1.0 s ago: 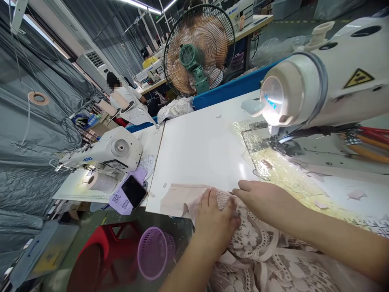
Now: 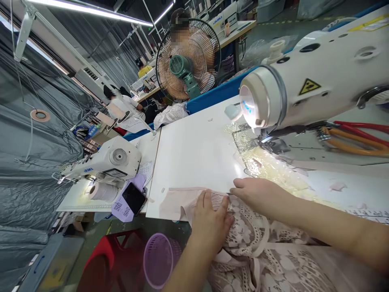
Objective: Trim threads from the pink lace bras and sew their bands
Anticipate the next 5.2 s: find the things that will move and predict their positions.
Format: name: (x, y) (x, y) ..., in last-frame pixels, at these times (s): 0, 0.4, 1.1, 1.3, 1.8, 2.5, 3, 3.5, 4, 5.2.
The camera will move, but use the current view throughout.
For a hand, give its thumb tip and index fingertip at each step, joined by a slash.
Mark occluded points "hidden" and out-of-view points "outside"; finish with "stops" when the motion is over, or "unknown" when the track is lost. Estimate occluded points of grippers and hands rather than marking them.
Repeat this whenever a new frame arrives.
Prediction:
pink lace bra: (243, 227) (239, 224) (212, 216) (211, 216) (210, 215) (211, 215) (210, 216) (210, 216) (210, 216) (200, 221)
small metal thread cutter: (230, 193) (248, 186) (236, 196) (236, 197) (248, 200) (247, 199) (246, 200) (265, 206) (267, 206) hidden
left hand: (231, 217)/(226, 196) (230, 215)/(226, 197) (265, 242)/(255, 202) (269, 245)/(257, 203) (271, 247)/(258, 205) (270, 248)/(258, 204) (268, 249)/(257, 205) (267, 246)/(257, 207) (266, 246)/(256, 206) (253, 244)/(248, 213)
right hand: (249, 194)/(241, 200) (256, 185)/(261, 195) (257, 200)/(250, 205) (256, 202)/(252, 208) (274, 206)/(265, 213) (271, 206)/(262, 211) (267, 206)/(261, 214) (293, 212)/(283, 221) (298, 212)/(283, 219) unknown

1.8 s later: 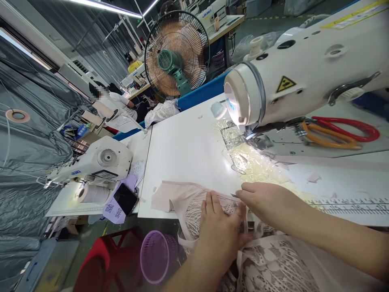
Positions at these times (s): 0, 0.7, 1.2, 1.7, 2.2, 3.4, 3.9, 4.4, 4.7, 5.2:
pink lace bra: (199, 213) (200, 213) (200, 213) (199, 213) (199, 213) (190, 218) (189, 215) (194, 213) (192, 213) (219, 229)
small metal thread cutter: (235, 195) (233, 194) (233, 196) (250, 201) (252, 201) hidden hidden hidden (207, 182) hidden
narrow pink fabric strip: hidden hidden hidden hidden hidden hidden hidden (203, 206) (202, 211) (202, 186)
left hand: (255, 239)/(244, 200) (254, 240)/(243, 199) (252, 241)/(243, 200) (251, 238)/(243, 202) (251, 238)/(242, 201) (238, 237)/(234, 208) (242, 238)/(236, 206) (241, 242)/(237, 210) (244, 244)/(240, 212) (211, 210)/(211, 197)
right hand: (258, 201)/(250, 207) (255, 200)/(247, 206) (252, 201)/(246, 208) (274, 205)/(265, 214) (278, 205)/(265, 212) unknown

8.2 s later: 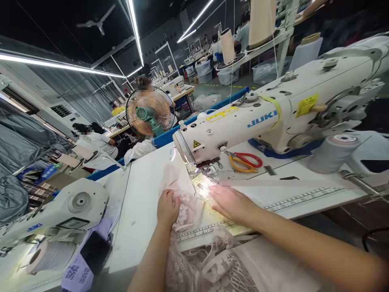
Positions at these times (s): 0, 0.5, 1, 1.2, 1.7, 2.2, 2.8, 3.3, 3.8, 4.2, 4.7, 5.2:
wooden-handled awl: hidden hidden hidden hidden hidden (251, 194) (237, 178) (232, 178) (232, 177) (242, 172) (244, 161) (256, 168)
long pink elastic band: (261, 183) (261, 183) (261, 183) (269, 181) (288, 173) (271, 170) (275, 175) (272, 176) (273, 178) (277, 177) hidden hidden
right hand: (216, 203)/(210, 193) (276, 230)/(282, 233) (234, 168)/(234, 172) (230, 161)/(227, 164) (241, 184)/(225, 180) (240, 191)/(233, 188) (225, 175)/(233, 180) (224, 175)/(232, 179) (222, 176)/(231, 179) (231, 172)/(244, 175) (234, 165)/(246, 166) (240, 167)/(256, 174)

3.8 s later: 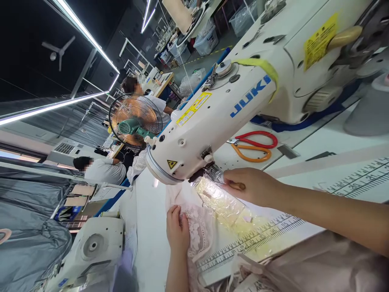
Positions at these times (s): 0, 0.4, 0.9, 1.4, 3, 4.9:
pink lace bra: (197, 231) (198, 232) (199, 233) (199, 230) (200, 228) (206, 277)
wooden-handled awl: (235, 185) (246, 175) (244, 159) (262, 169) outside hidden
right hand: (222, 186)/(236, 188) (233, 178)/(249, 179) (234, 168)/(248, 167) (241, 172)/(265, 177) outside (196, 272)/(191, 251)

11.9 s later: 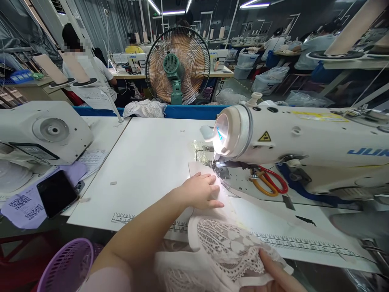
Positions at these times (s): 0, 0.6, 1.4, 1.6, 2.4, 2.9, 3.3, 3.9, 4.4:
pink lace bra: (222, 243) (220, 244) (207, 227) (205, 223) (197, 211) (196, 209) (192, 204) stops
left hand: (223, 207)/(217, 194) (223, 205)/(217, 191) (218, 206)/(216, 188) (215, 202)/(215, 188) (224, 192)/(220, 190) (225, 196)/(218, 188) (221, 190)/(217, 183) (220, 196)/(216, 179) (218, 193)/(215, 177)

